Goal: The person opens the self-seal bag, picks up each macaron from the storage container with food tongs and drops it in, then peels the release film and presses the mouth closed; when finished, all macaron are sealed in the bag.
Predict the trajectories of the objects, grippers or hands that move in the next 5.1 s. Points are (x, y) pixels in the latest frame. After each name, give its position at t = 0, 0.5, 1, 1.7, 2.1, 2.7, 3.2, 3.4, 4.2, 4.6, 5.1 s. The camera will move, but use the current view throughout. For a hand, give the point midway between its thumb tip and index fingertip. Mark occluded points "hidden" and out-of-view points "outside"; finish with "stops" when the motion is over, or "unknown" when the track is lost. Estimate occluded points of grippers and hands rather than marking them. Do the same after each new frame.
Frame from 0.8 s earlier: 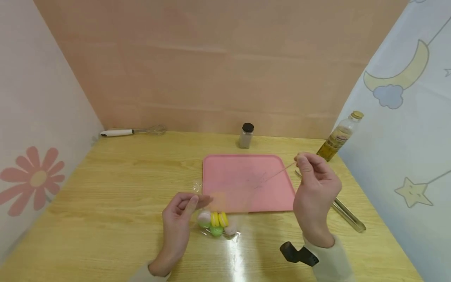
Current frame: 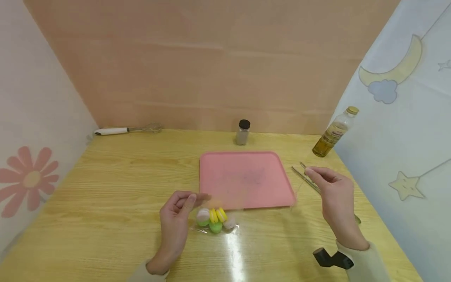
thin release film strip: (300, 185) (309, 210) (311, 209) (309, 217) stops
right hand: (311, 170) (310, 197) (309, 181) (245, 187) (246, 186) (250, 191) (251, 194) (252, 195) (253, 198) (256, 195) (251, 198)

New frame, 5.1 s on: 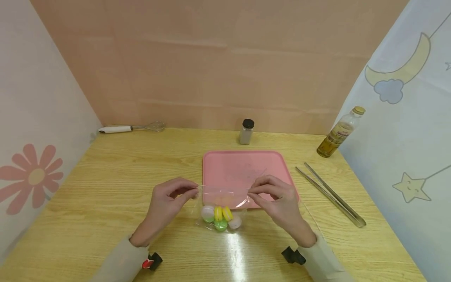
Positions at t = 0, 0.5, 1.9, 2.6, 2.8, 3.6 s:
clear self-seal bag of macarons: (222, 210) (222, 213) (222, 218) (218, 219) (219, 219) (183, 202)
left hand: (199, 193) (200, 195) (219, 208) (196, 211) (193, 210) (149, 193)
right hand: (255, 199) (244, 191) (225, 209) (247, 208) (250, 207) (212, 191)

